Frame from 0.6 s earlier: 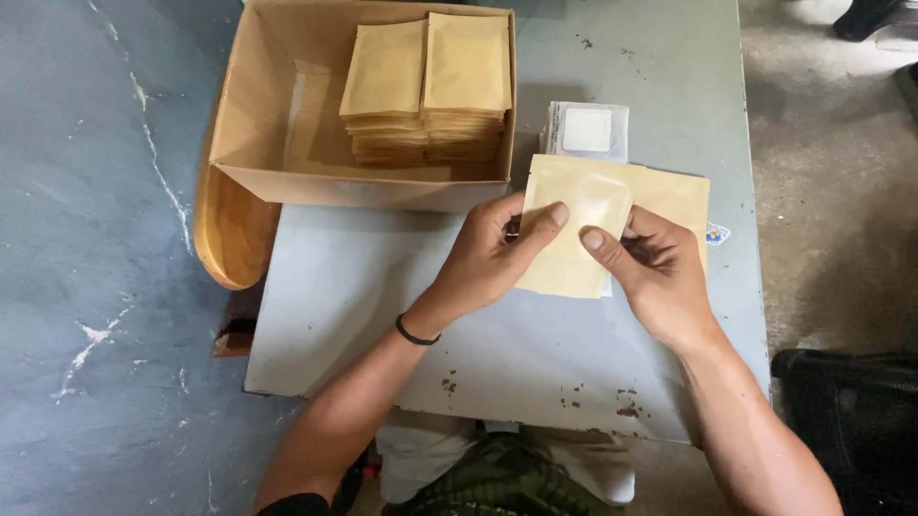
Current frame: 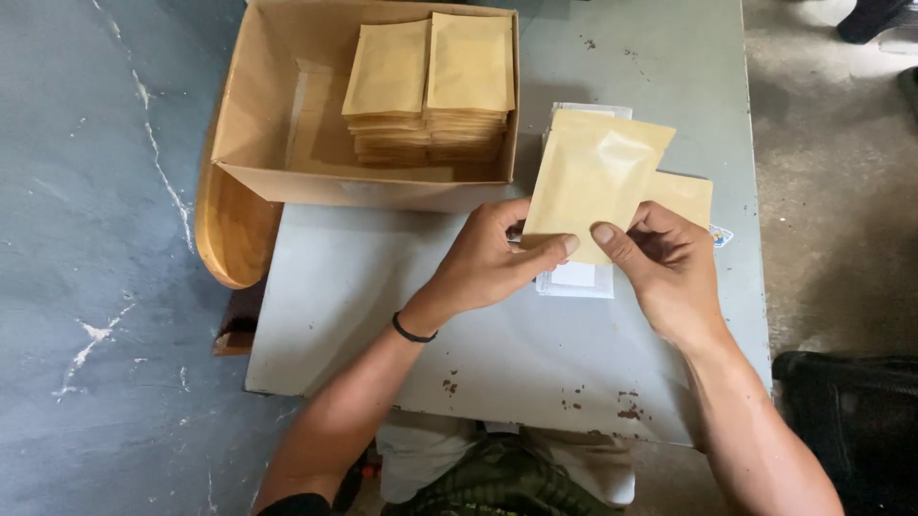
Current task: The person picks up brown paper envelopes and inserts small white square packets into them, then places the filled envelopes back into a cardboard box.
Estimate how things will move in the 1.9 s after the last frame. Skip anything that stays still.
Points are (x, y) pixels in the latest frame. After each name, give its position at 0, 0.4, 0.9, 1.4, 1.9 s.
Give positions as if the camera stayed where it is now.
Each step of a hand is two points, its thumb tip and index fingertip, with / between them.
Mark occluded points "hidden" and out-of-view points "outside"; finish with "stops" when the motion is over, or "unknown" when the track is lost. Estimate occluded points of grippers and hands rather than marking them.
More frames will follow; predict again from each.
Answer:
brown paper envelope: (595, 186) (593, 173) (592, 180) (399, 42) (385, 56)
left hand: (567, 245)/(555, 250) (573, 232)/(568, 221) (546, 221)/(539, 219) (394, 92)/(377, 78) (372, 70)/(353, 62)

